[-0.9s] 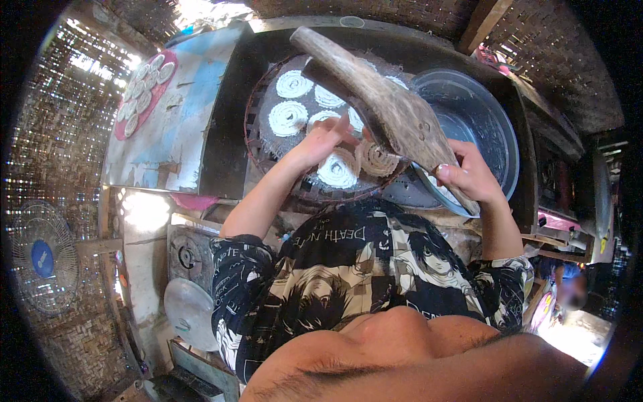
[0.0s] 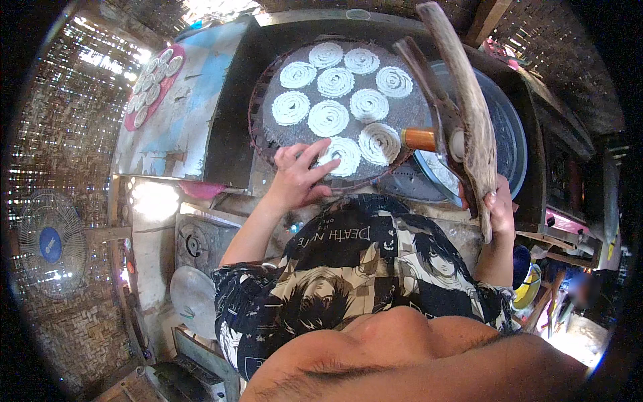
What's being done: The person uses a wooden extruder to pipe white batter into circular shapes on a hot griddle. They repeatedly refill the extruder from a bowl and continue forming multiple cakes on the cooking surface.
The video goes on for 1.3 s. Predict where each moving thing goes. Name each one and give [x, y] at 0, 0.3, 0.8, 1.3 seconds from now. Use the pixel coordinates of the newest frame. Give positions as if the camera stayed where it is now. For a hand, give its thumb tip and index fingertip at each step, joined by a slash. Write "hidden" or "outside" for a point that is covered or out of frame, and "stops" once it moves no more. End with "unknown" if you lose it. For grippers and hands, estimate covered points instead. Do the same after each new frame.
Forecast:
wooden batter extruder: [464, 126] [472, 150] [449, 210] [430, 220]
left hand: [333, 190]/[336, 160] [324, 191]/[324, 163] [318, 173]/[316, 148] [316, 166]/[313, 147]
right hand: [489, 196]/[464, 183] [491, 215]/[466, 200] [470, 248]/[461, 233] [451, 244]/[447, 231]

